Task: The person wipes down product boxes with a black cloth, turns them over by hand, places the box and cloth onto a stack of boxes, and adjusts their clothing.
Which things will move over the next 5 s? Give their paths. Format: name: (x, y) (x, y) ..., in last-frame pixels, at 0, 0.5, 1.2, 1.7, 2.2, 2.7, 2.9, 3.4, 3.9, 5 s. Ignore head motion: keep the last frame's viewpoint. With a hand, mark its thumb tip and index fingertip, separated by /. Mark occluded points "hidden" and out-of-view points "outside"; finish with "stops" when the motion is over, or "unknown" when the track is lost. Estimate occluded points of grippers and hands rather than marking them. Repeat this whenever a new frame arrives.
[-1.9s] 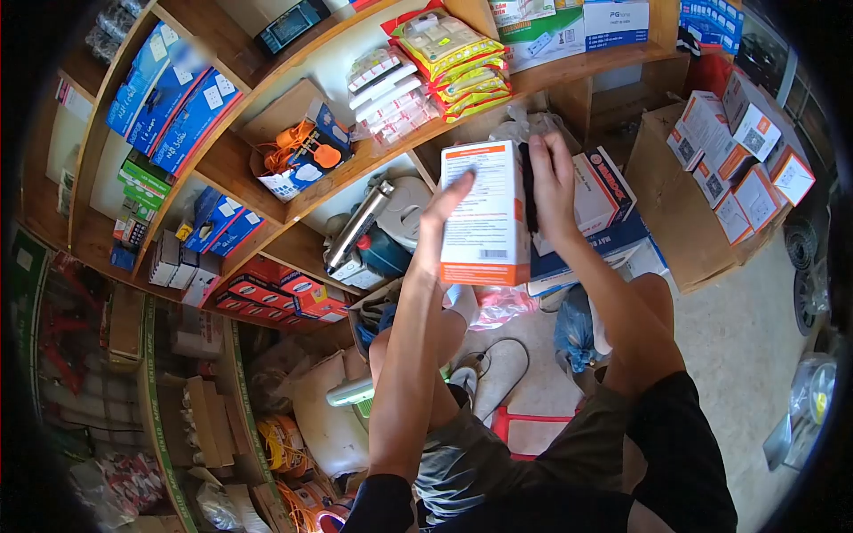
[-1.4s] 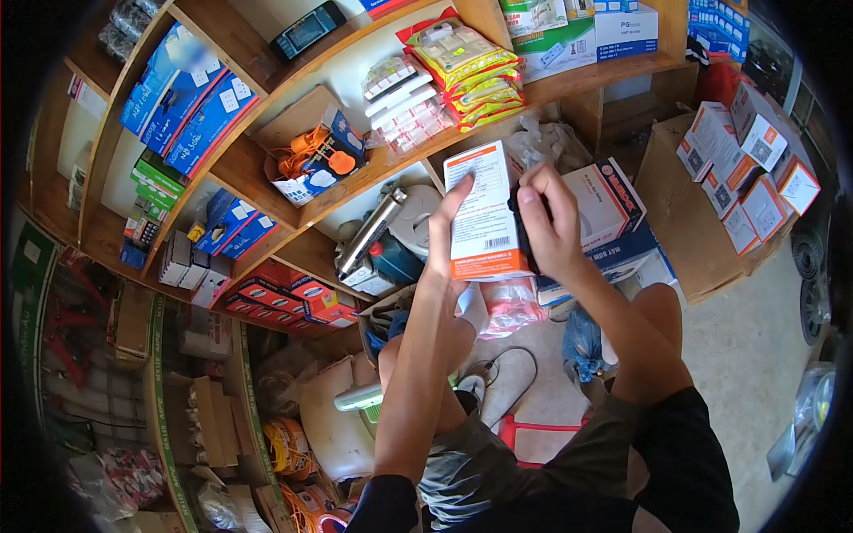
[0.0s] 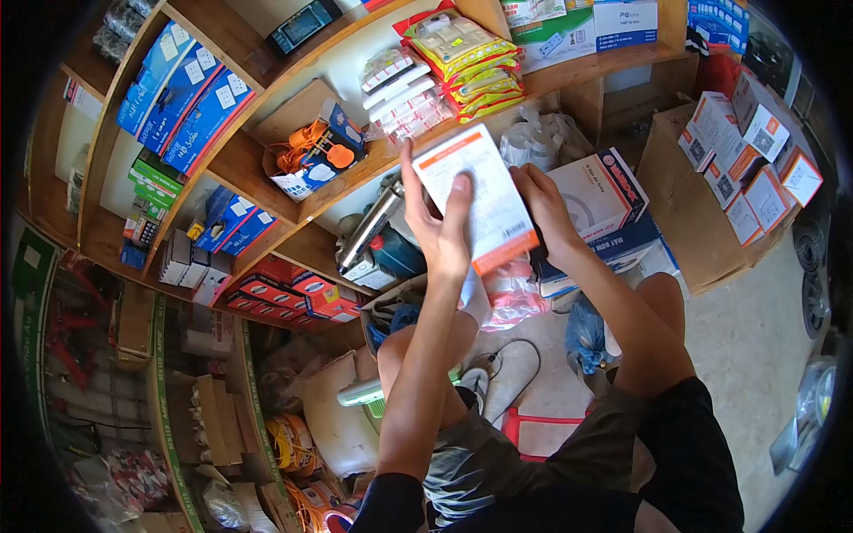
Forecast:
white and orange light bulb box: (477, 199) (488, 204) (487, 216) (517, 236) (486, 211) (484, 195) (490, 190) (477, 209) (485, 222) (496, 233)
black cloth: (536, 240) (542, 231) (534, 236) (568, 183) (534, 208) (553, 203) (548, 210) (531, 205) (527, 209) (537, 189)
left hand: (466, 176)/(409, 140) (482, 181)/(430, 139) (470, 177)/(504, 190) (508, 192)/(523, 189) (457, 177)/(475, 170) (441, 174)/(464, 163) (451, 173)/(425, 151) (460, 178)/(476, 182) (477, 187)/(491, 187) (490, 196)/(476, 172)
right hand: (511, 171)/(508, 191) (528, 158)/(522, 178) (526, 199)/(538, 206) (572, 135)/(569, 149) (528, 170)/(532, 183) (540, 148)/(518, 156) (537, 155)/(542, 175) (508, 189)/(519, 197) (524, 168)/(528, 178) (545, 146)/(539, 160)

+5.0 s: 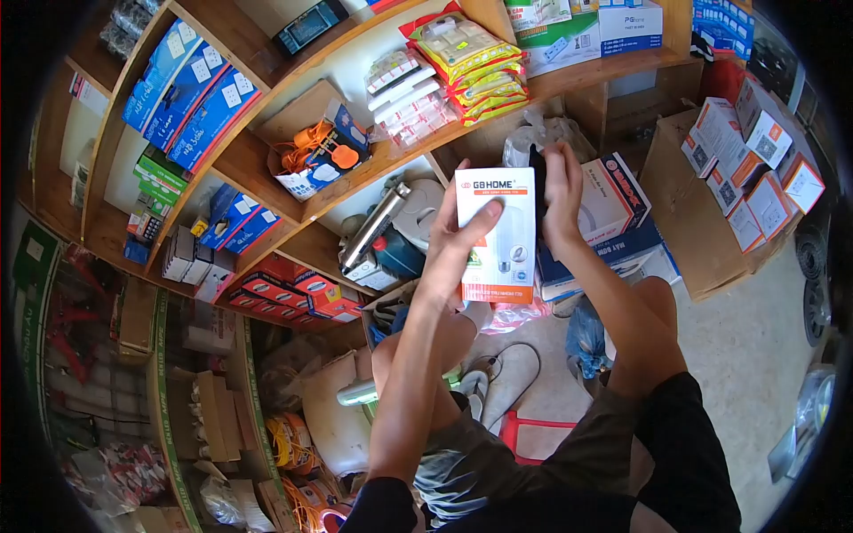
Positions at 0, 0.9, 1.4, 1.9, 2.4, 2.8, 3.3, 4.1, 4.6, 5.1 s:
white and orange light bulb box: (497, 236) (472, 207) (477, 210) (472, 202) (513, 239) (511, 248) (460, 204) (511, 257) (471, 212) (503, 244)
black cloth: (538, 193) (516, 235) (532, 251) (522, 221) (550, 201) (557, 184) (507, 253) (555, 193) (504, 232) (527, 180)
left hand: (492, 200)/(479, 175) (446, 177)/(476, 180) (467, 184)/(426, 161) (449, 176)/(465, 175) (482, 191)/(511, 202) (495, 203)/(514, 211) (429, 178)/(464, 181) (485, 192)/(515, 206) (449, 176)/(487, 180) (471, 189)/(504, 199)
right hand: (548, 150)/(541, 164) (511, 185)/(516, 194) (513, 181)/(512, 197) (515, 181)/(523, 197) (548, 153)/(554, 163) (542, 161)/(553, 172) (481, 248)/(504, 246) (550, 150)/(559, 167) (491, 224)/(506, 225) (530, 145)/(533, 156)

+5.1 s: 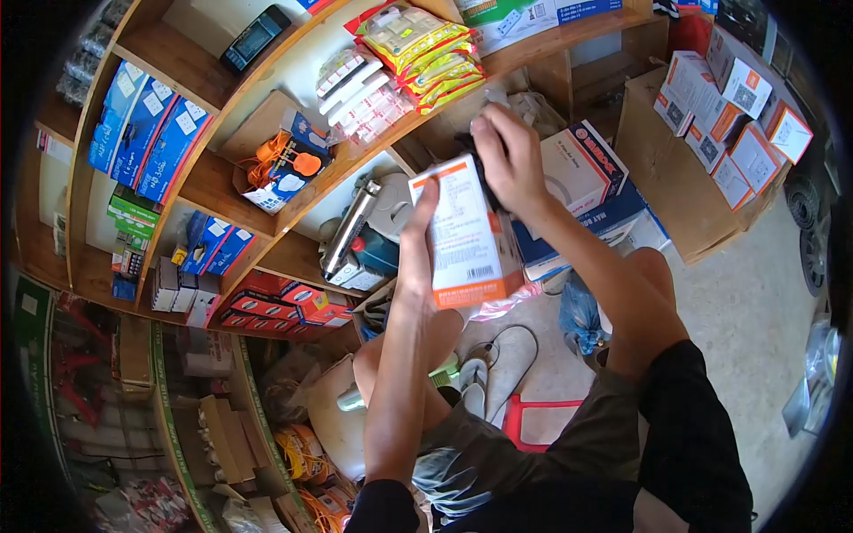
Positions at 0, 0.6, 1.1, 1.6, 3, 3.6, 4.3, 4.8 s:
white and orange light bulb box: (464, 233) (446, 219) (422, 209) (437, 212) (467, 215) (480, 250) (444, 222) (449, 226)
black cloth: (480, 163) (482, 194) (482, 223) (483, 208) (509, 204) (512, 175) (476, 218) (489, 208)
left hand: (421, 181)/(460, 185) (398, 176)/(387, 159) (377, 175)/(365, 155) (394, 172)/(436, 160) (418, 178)/(444, 176) (449, 192)/(473, 195) (409, 185)/(449, 184) (402, 189)/(427, 182)
right hand: (477, 124)/(483, 136) (476, 147)/(477, 164) (474, 169)/(469, 189) (474, 174)/(482, 184) (495, 152)/(486, 171) (519, 132)/(519, 144) (470, 191)/(476, 195) (481, 160)/(482, 171)

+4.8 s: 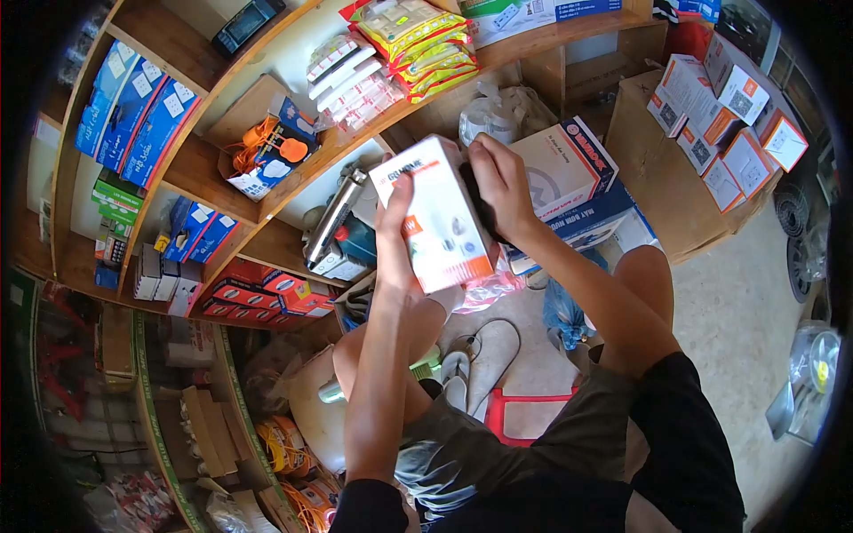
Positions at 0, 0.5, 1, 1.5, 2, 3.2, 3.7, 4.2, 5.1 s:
white and orange light bulb box: (437, 215) (413, 195) (446, 210) (471, 208) (489, 229) (483, 194) (488, 194) (570, 131) (552, 123)
black cloth: (478, 197) (463, 212) (475, 190) (495, 167) (502, 197) (551, 199) (572, 232) (597, 184) (528, 167)
left hand: (391, 175)/(416, 169) (379, 166)/(415, 166) (413, 168)/(451, 177) (485, 235)/(452, 159) (507, 256)/(472, 184) (503, 210)/(428, 149) (456, 159)/(427, 154) (417, 160)/(436, 206) (411, 177)/(450, 166)
right hand: (472, 148)/(473, 161) (466, 172)/(467, 185) (477, 161)/(481, 170) (499, 133)/(498, 145) (474, 145)/(481, 152) (513, 149)/(513, 150) (516, 219)/(500, 167) (577, 143)/(602, 113) (536, 110)/(537, 104)

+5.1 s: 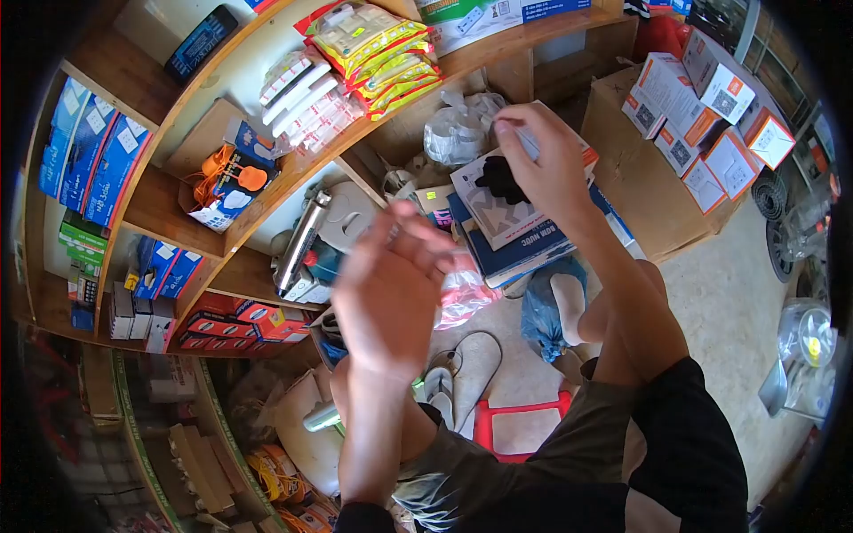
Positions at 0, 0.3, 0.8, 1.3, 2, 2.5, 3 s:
left hand: (367, 227)/(411, 209) (625, 504)/outside unknown

